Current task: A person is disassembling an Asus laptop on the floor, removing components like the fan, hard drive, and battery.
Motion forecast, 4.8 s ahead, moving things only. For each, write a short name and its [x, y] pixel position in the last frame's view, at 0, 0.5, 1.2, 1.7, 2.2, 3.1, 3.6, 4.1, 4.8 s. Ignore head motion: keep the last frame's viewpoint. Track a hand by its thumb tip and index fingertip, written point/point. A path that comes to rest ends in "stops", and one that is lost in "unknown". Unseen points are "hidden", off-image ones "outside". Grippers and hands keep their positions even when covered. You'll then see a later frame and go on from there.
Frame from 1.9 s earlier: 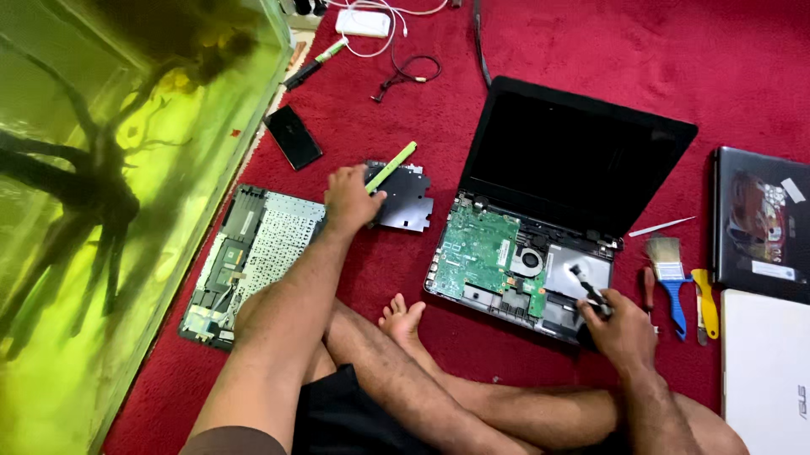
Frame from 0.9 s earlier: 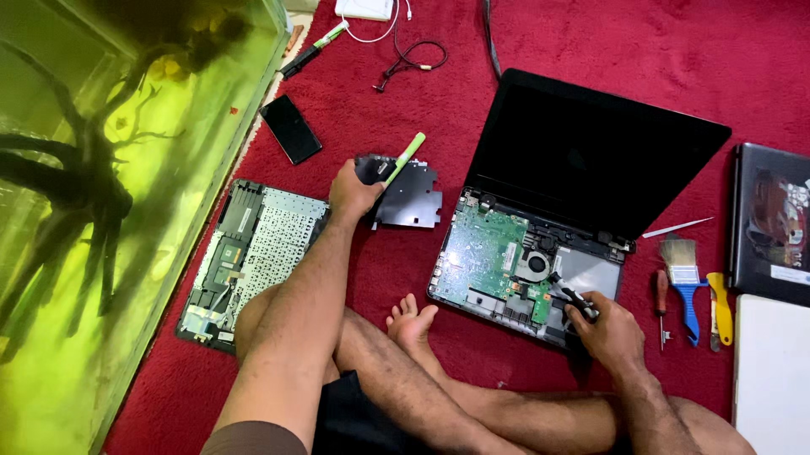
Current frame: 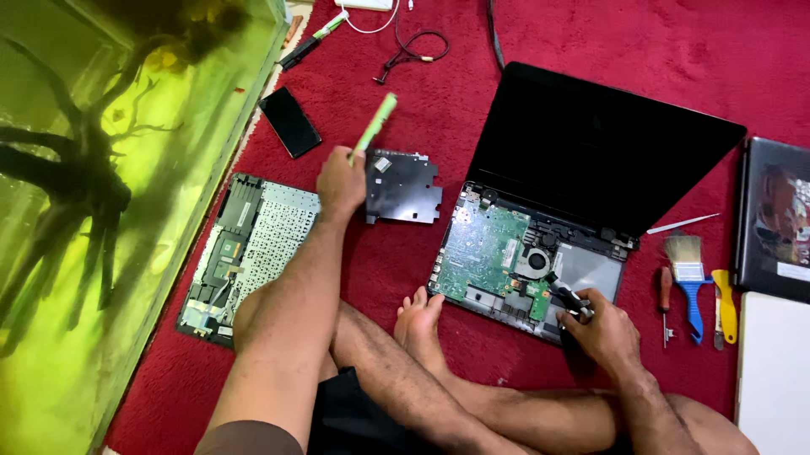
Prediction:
light green stick tool: [375, 125] [343, 153] stops
black and silver screwdriver: [571, 300] [571, 299] [574, 297] [637, 287] [631, 297] stops
small wireless card with white label: [382, 164] [382, 164] [391, 170] [482, 224] [502, 278] hidden hidden hidden hidden
left hand: [365, 156]/[358, 157] [357, 161]/[347, 151] [395, 170]/[388, 167] [486, 226]/[490, 217] [499, 282]/[506, 268] [440, 276]/[438, 252] [438, 274]/[439, 256] [443, 275]/[438, 256] [496, 301]/[505, 271]
right hand: [562, 317]/[576, 299] [566, 317]/[577, 299] [567, 310]/[577, 298] [625, 297]/[640, 302] [623, 309]/[640, 286] [513, 307]/[516, 303] [506, 301]/[510, 299] [507, 301]/[510, 298] [525, 293]/[525, 281]

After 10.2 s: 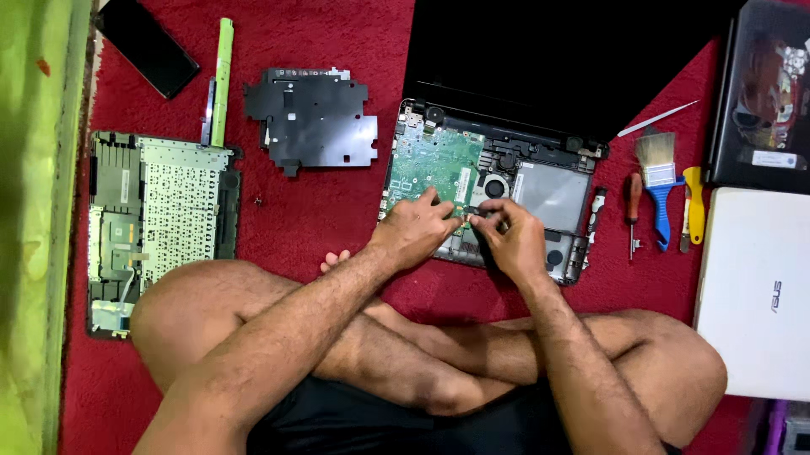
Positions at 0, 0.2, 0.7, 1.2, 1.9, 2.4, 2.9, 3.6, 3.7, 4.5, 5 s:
open black laptop with exposed motherboard: [504, 129] [504, 129] [504, 129] [504, 129] [499, 161] stops
small wireless card with white label: hidden hidden hidden hidden hidden [486, 204] [483, 194] [482, 188] stops
left hand: [449, 224]/[448, 226] [448, 226]/[449, 228] [443, 234]/[454, 226] [423, 209]/[416, 170] [414, 250]/[399, 176] [479, 200]/[485, 198] [474, 191]/[473, 184] [465, 191]/[467, 182] [463, 190]/[466, 182] [466, 194]/[473, 183] [477, 205]/[482, 199]
right hand: [471, 221]/[480, 211] [469, 224]/[483, 215] [470, 223]/[481, 214] [538, 226]/[548, 209] [528, 249]/[531, 246] [487, 223]/[492, 188] [485, 210]/[484, 185] [484, 205]/[483, 183] [485, 202]/[485, 182] [486, 201]/[484, 184] [507, 203]/[508, 179]

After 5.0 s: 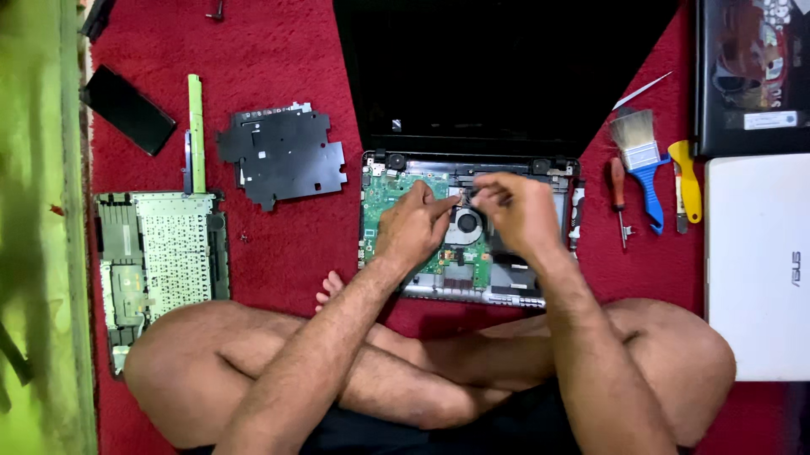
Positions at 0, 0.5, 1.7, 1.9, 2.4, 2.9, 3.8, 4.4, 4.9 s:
left hand: [447, 214]/[454, 206] [446, 214]/[456, 203] [449, 213]/[455, 204] [449, 214]/[455, 204] [450, 213]/[456, 203] [449, 212]/[456, 203] [467, 207]/[468, 202] stops
right hand: [478, 207]/[474, 184] [495, 206]/[493, 191] [502, 192]/[503, 184] [497, 192]/[497, 189] [488, 199]/[482, 193] [491, 201]/[483, 185] [486, 211]/[489, 193] stops

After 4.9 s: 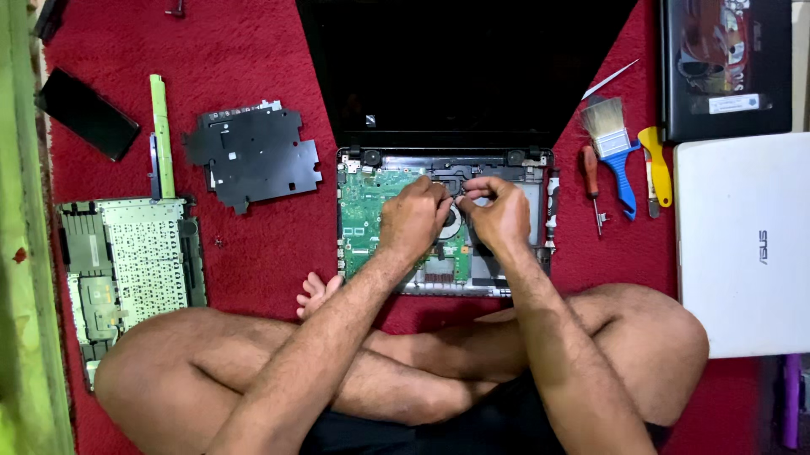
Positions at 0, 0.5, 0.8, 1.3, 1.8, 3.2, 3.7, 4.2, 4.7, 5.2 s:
black and silver screwdriver: [552, 202] [552, 202] [552, 202] [552, 202] [552, 202] [560, 196] [575, 198] [588, 180] [579, 178] [536, 191]
black metal shield plate: [252, 155] [252, 155] [252, 155] [252, 155] [252, 155] [253, 159] [265, 144] stops
left hand: [451, 204]/[444, 203] [445, 207]/[444, 203] [448, 200]/[445, 197] [436, 186]/[437, 183] [431, 198]/[435, 190] [198, 208]/[207, 222] [188, 193]/[193, 193] [206, 253]/[201, 251] [215, 236]/[198, 232] [277, 200]/[282, 217]
right hand: [461, 204]/[465, 189] [457, 203]/[467, 189] [458, 205]/[466, 191] [455, 204]/[465, 190] [474, 203]/[473, 188] [560, 205]/[576, 184] [572, 196]/[590, 184] [589, 186]/[591, 166] [584, 187]/[583, 165] [536, 188]/[593, 139]

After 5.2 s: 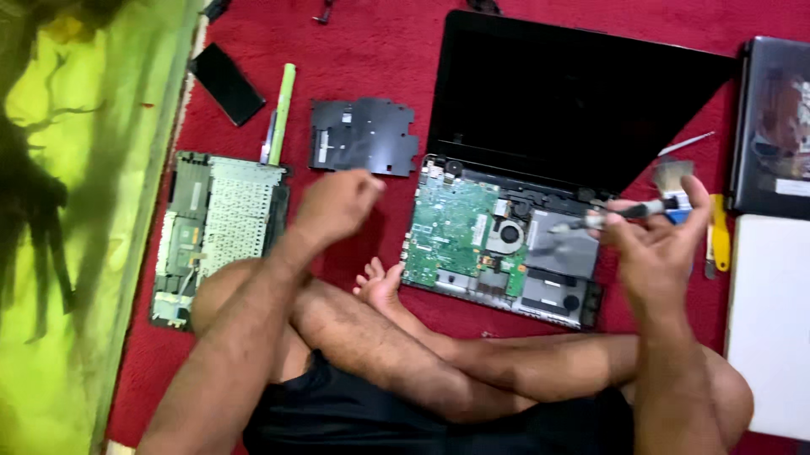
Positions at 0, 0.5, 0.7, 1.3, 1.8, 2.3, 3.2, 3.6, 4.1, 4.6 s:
black and silver screwdriver: [620, 215] [580, 215] [577, 211] [569, 212] [555, 207] [545, 206] [522, 206] [516, 207] stops
left hand: [381, 180]/[376, 198] [499, 227]/[500, 217] [500, 224]/[500, 216] [501, 215]/[507, 198] [485, 219]/[502, 194] [486, 217]/[501, 193] [489, 220]/[502, 198] [492, 227]/[508, 210] [490, 232]/[505, 207] [489, 234]/[505, 209]
right hand: [614, 217]/[678, 182] [567, 218]/[616, 192] [565, 214]/[615, 188] [558, 218]/[596, 190] [548, 215]/[570, 191] [543, 213]/[560, 189] [531, 214]/[527, 197] [519, 219]/[515, 188] [525, 218]/[521, 189] [525, 210]/[531, 208]

